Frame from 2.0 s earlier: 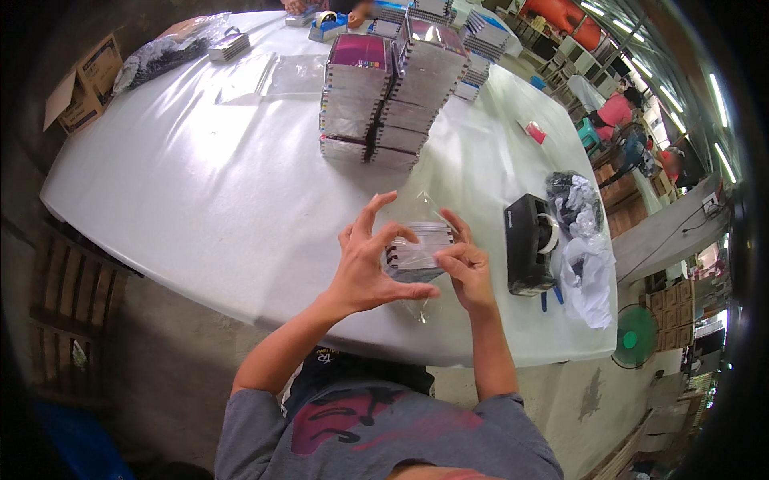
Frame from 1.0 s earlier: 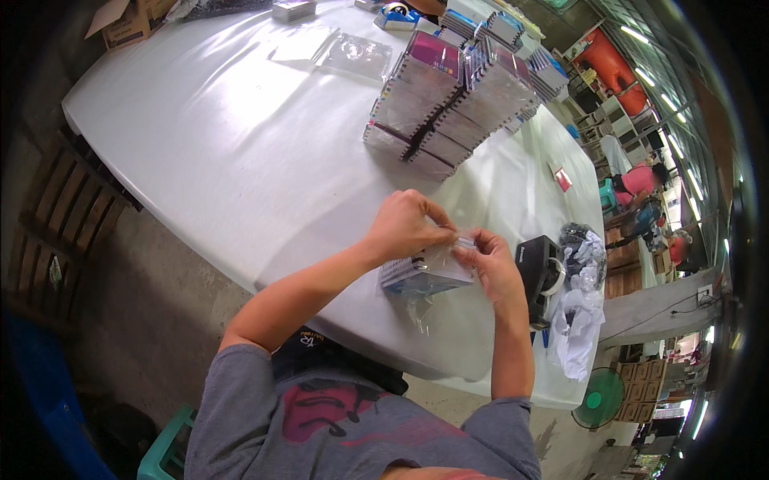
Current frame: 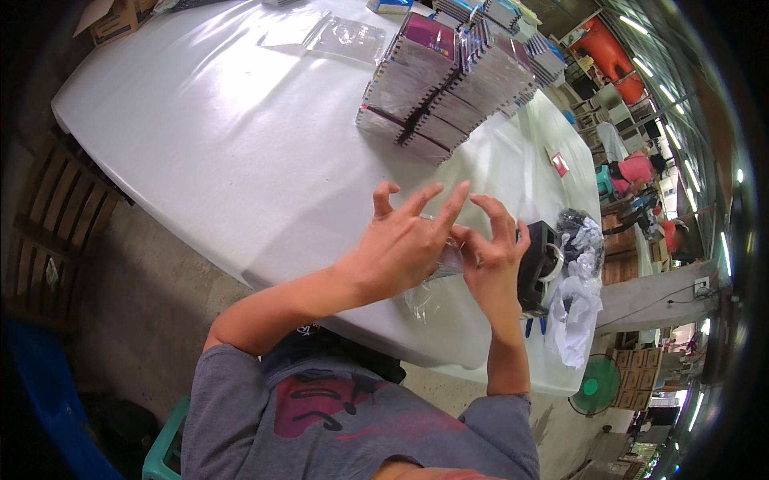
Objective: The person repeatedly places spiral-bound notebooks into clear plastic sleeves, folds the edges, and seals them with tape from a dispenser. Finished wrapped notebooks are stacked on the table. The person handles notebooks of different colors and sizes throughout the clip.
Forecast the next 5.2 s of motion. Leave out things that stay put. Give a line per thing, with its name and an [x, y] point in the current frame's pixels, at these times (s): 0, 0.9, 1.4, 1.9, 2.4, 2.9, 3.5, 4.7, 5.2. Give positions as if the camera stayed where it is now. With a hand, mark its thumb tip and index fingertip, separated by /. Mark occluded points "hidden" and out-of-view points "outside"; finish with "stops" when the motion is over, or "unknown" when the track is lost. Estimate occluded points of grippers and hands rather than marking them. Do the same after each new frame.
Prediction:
bundle of spiral notebooks in clear plastic wrap: [437, 256] [437, 249] [437, 249] [436, 248] [439, 248] [439, 247] [439, 250] [432, 261] [418, 255]
left hand: [440, 248]/[462, 212] [412, 263]/[439, 251] [412, 262]/[439, 251] [413, 266]/[441, 253] [419, 265]/[452, 242] [418, 271]/[452, 246] [411, 291]/[448, 248] [424, 290]/[441, 249] [384, 298]/[403, 247]
right hand: [465, 245]/[454, 229] [544, 294]/[533, 300] [550, 323]/[545, 319] [532, 341]/[537, 337] [502, 305]/[488, 299] [442, 264]/[422, 272] [434, 266]/[418, 279] [438, 293]/[466, 253] [406, 317]/[438, 278]

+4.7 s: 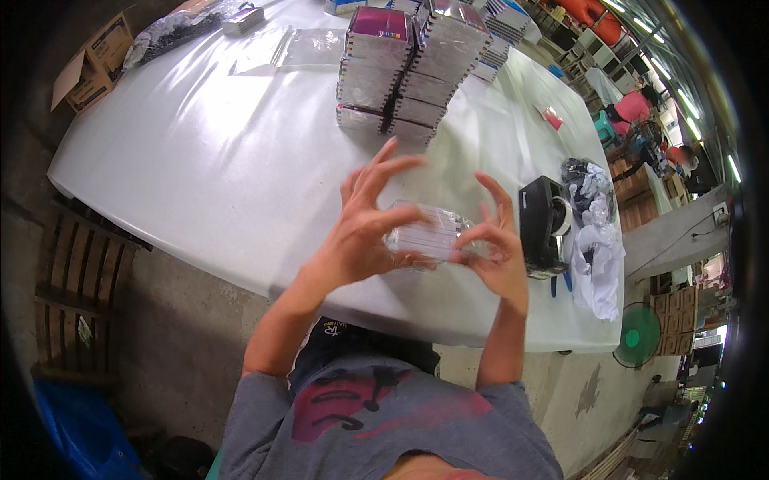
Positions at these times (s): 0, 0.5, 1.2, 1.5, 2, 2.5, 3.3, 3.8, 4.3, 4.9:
bundle of spiral notebooks in clear plastic wrap: [428, 235] [416, 233] [411, 240] [408, 240] [419, 239] stops
left hand: [426, 265]/[431, 221] [393, 281]/[398, 228] [381, 273]/[381, 219] [386, 279]/[390, 230] [393, 277]/[432, 243] [387, 287]/[435, 241] [387, 285]/[437, 237] [385, 288]/[438, 242] [363, 291]/[392, 240] [374, 280]/[427, 240]
right hand: [442, 266]/[460, 220] [419, 296]/[442, 251] [422, 291]/[431, 252] [423, 285]/[417, 247] [436, 288]/[421, 253] [441, 297]/[434, 259] [481, 205]/[469, 156] [450, 182]/[451, 179] [446, 293]/[440, 246] [426, 304]/[407, 258]

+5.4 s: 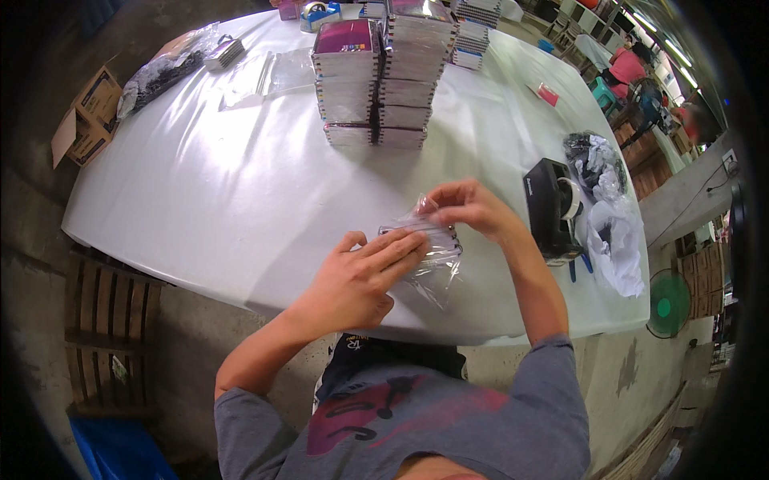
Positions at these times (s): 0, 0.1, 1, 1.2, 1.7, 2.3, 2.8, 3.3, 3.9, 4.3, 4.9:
left hand: [375, 291]/[425, 252] [374, 290]/[423, 250] [372, 294]/[439, 252] stops
right hand: [437, 219]/[425, 218] [419, 199]/[412, 200] [574, 238]/[568, 246] [575, 236]/[570, 241] [584, 253]/[578, 252] [518, 236]/[523, 185] [442, 230]/[430, 151] [433, 265]/[421, 248] [441, 305]/[462, 193] [423, 273]/[434, 232] [426, 240]/[430, 232]

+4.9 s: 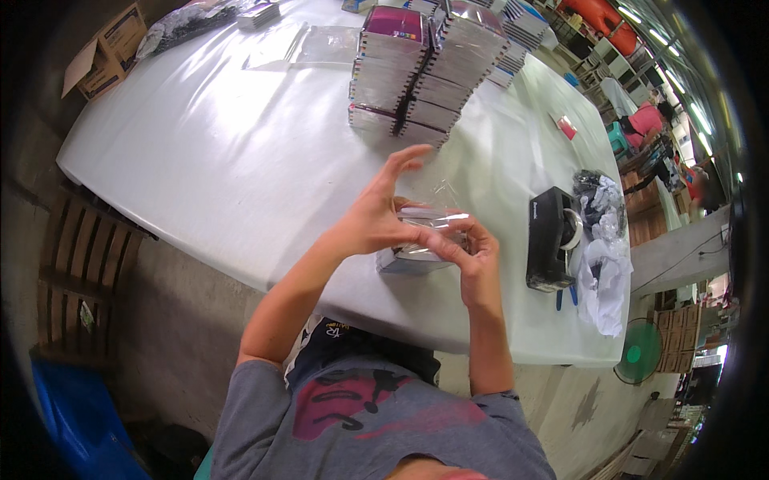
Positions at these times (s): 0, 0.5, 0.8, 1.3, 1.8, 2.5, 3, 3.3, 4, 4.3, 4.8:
left hand: [441, 243]/[429, 159] [440, 239]/[403, 148] [440, 238]/[405, 144] [444, 236]/[406, 145] [443, 225]/[432, 220] [456, 148]/[441, 107] [428, 220]/[423, 214] [433, 221]/[437, 202] [425, 259]/[436, 241] [418, 258]/[429, 247] [417, 259]/[427, 246]
right hand: [437, 241]/[441, 234] [467, 213]/[468, 176] [451, 196]/[443, 188] [464, 220]/[448, 181] [447, 239]/[455, 176] [434, 227]/[439, 218] [443, 221]/[441, 217] [446, 227]/[442, 213] [469, 290]/[449, 264] [583, 272]/[591, 266] [576, 283]/[567, 282]

